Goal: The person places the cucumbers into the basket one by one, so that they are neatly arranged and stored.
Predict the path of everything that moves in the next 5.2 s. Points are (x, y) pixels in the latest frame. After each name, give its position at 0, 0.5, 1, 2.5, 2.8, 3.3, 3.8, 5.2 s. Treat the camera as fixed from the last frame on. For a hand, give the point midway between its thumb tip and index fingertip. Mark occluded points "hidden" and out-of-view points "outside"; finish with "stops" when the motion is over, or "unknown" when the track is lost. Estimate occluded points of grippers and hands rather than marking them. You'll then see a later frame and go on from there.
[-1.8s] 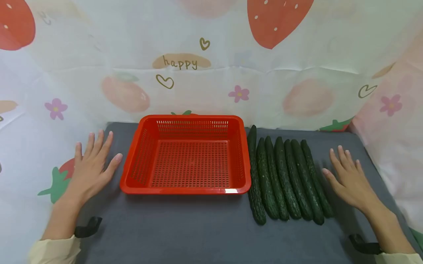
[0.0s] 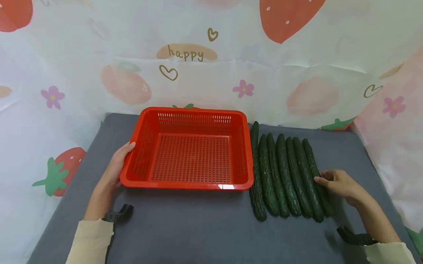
dark green cucumber: (316, 175) (316, 169) (297, 160) (208, 144) (193, 152) (192, 179) stops
right hand: (309, 172) (309, 167) (288, 154) (215, 149) (206, 155) (215, 152) (229, 150) (283, 153)

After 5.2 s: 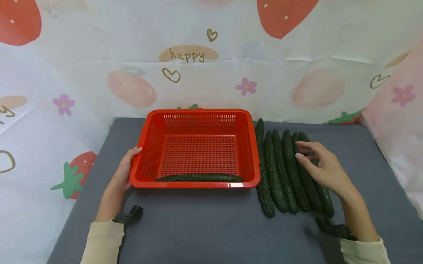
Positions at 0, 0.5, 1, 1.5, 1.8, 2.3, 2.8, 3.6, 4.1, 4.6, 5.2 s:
dark green cucumber: (317, 174) (317, 174) (317, 174) (316, 174) (314, 174) (315, 176) (317, 177) (309, 157) (285, 147) (257, 138) (224, 135)
right hand: (289, 148) (300, 153) (304, 158) (307, 163) (306, 163) (308, 164) (310, 164) (299, 154) (278, 149) (255, 141) (224, 138)

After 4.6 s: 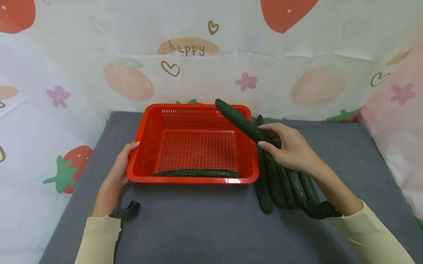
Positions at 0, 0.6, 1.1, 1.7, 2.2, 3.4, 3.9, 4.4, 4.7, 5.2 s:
dark green cucumber: (256, 134) (223, 131) (199, 141) (190, 151) (199, 163) stops
dark green cucumber: (307, 183) (307, 183) (307, 183) (307, 183) (307, 183) (307, 183) (307, 183) (302, 170) stops
right hand: (254, 137) (222, 134) (199, 142) (191, 144) (207, 141) (264, 147) (283, 150) (292, 158) (295, 162) (297, 165)

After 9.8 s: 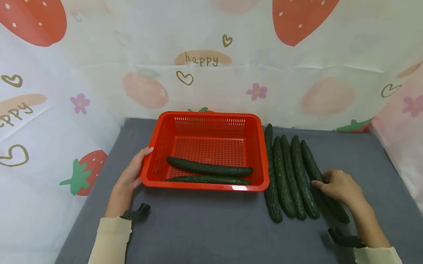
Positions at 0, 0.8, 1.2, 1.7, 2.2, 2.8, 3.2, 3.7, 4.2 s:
dark green cucumber: (321, 183) (323, 177) (312, 165) (293, 151) (263, 137) (230, 136) (218, 138) (209, 154) (209, 154)
right hand: (309, 175) (310, 167) (300, 159) (282, 146) (254, 138) (224, 137) (215, 140) (210, 134) (229, 138)

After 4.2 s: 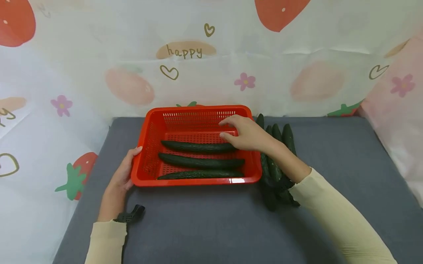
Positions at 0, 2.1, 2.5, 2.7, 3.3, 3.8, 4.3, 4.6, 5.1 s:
dark green cucumber: (291, 149) (291, 149) (297, 164) (297, 164) (303, 170) (301, 170) (306, 170) (299, 168) (288, 155)
right hand: (218, 132) (285, 154) (284, 158) (284, 159) (291, 162) (291, 164) (293, 162) (290, 160) (282, 152)

